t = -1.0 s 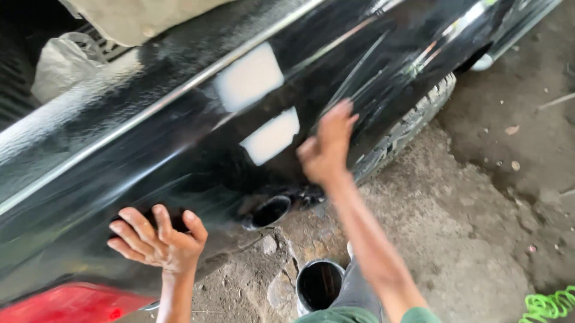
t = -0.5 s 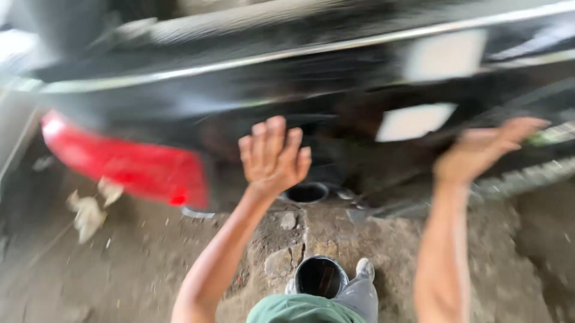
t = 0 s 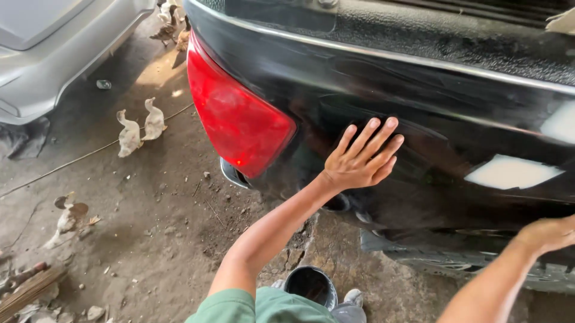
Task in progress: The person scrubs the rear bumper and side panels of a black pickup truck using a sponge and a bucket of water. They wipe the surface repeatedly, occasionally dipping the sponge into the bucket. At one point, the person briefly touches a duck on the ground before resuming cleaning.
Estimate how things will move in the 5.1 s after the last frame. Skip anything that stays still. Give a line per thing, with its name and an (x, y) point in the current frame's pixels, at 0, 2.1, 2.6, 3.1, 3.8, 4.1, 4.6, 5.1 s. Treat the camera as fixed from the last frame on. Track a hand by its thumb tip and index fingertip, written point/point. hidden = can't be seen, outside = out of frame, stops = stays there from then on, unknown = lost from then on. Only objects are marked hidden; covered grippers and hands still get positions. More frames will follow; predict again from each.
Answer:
beige wash cloth: (562, 21) hidden (349, 322) (325, 276) (325, 269) (349, 315) (352, 295) (398, 305)
grey sanding sponge pad: hidden outside outside outside (345, 296) (354, 296) (371, 288) (417, 304)

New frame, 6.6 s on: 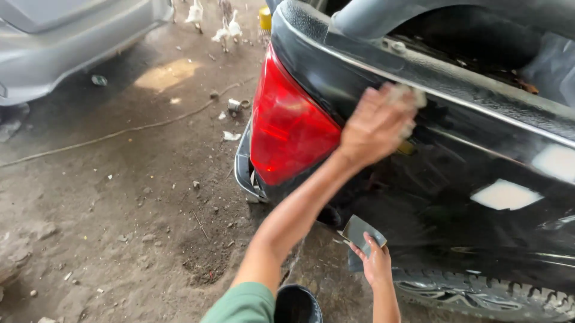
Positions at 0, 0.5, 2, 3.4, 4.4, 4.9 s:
beige wash cloth: (402, 106) (243, 16) outside (384, 95) (379, 93) (381, 91)
grey sanding sponge pad: (363, 236) (367, 268) outside (508, 177) (479, 189) (465, 195)
left hand: (404, 123)/(409, 106) outside outside (397, 112)/(397, 97) (390, 104)/(390, 94) (391, 105)/(394, 94)
right hand: (370, 237)/(368, 233) (371, 265)/(373, 261) outside (511, 170)/(563, 177) (547, 179)/outside (471, 189)/(524, 198)

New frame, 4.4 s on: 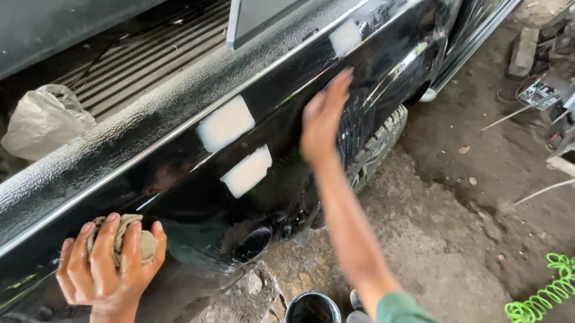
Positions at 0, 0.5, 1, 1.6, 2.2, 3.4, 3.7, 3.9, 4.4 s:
beige wash cloth: (122, 240) (121, 237) (207, 166) (216, 157) (212, 154) (146, 177) (85, 235) (84, 235) (78, 234)
grey sanding sponge pad: (291, 161) (290, 173) (311, 157) (367, 97) (293, 173) (253, 194) (266, 185) (275, 178) (296, 163)
left hand: (148, 225)/(131, 227) (149, 223)/(134, 223) (228, 147)/(215, 147) (233, 141)/(224, 142) (230, 138)/(221, 131) (144, 168)/(124, 173) (107, 221)/(72, 226) (104, 222)/(69, 221) (82, 226)/(57, 222)
right hand: (310, 107)/(336, 81) (288, 160)/(316, 136) (298, 156)/(322, 129) (350, 99)/(370, 84) (291, 161)/(312, 138) (253, 182)/(279, 158) (274, 165)/(300, 147) (266, 179)/(289, 157) (278, 171)/(303, 152)

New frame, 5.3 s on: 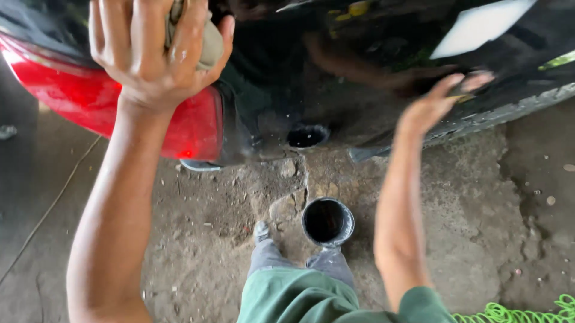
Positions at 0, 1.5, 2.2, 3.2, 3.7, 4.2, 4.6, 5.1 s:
beige wash cloth: (198, 38) (58, 185) (75, 169) (84, 175) (84, 174) (89, 169) (84, 169) (78, 163)
grey sanding sponge pad: (462, 89) (279, 176) hidden (319, 144) (384, 110) (311, 105) (246, 124) (232, 176)
left hand: (199, 26)/(197, 0) (91, 169)/(74, 175) (105, 160)/(84, 161) (113, 161)/(90, 160) (109, 157)/(92, 160) (110, 155)/(97, 155) (107, 154)/(93, 157) (100, 152)/(86, 153)
right hand: (425, 82)/(467, 80) (268, 171)/(304, 168) (305, 170)/(332, 166) (307, 139)/(347, 136) (349, 112)/(394, 103) (294, 108)/(350, 99) (227, 132)/(267, 102) (226, 169)/(242, 149)

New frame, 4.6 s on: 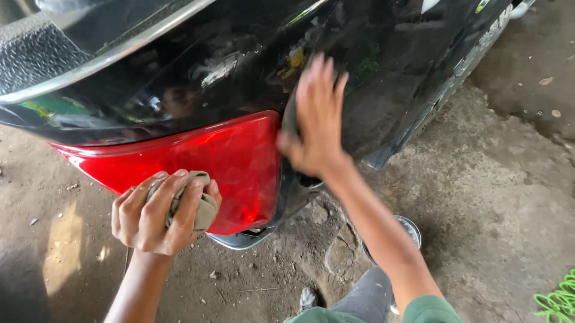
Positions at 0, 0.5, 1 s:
grey sanding sponge pad: (301, 109) (284, 198) (417, 43)
left hand: (204, 178)/(198, 181) (199, 176)/(192, 176) (198, 176)/(191, 171)
right hand: (285, 128)/(312, 79) (275, 194)/(280, 168) (395, 48)/(425, 29)

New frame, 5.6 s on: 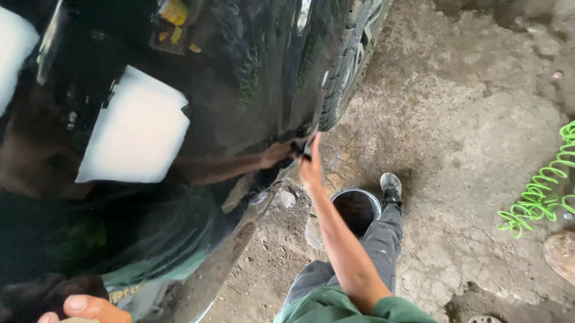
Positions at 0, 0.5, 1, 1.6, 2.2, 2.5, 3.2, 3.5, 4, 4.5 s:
beige wash cloth: hidden hidden (60, 322) outside outside outside (119, 268) (173, 193) (177, 204) (103, 238)
grey sanding sponge pad: (309, 147) (296, 156) (281, 148) (283, 162) (284, 174) (285, 180) (270, 48) (250, 146) (228, 97) outside
right hand: (305, 154)/(321, 132) (288, 169)/(306, 148) (274, 173)/(289, 146) (300, 162)/(297, 159) (304, 160)/(292, 156) (295, 173)/(292, 168) (248, 86)/(276, 41) (234, 151)/(254, 109) (217, 112)/(220, 49) (220, 39)/outside

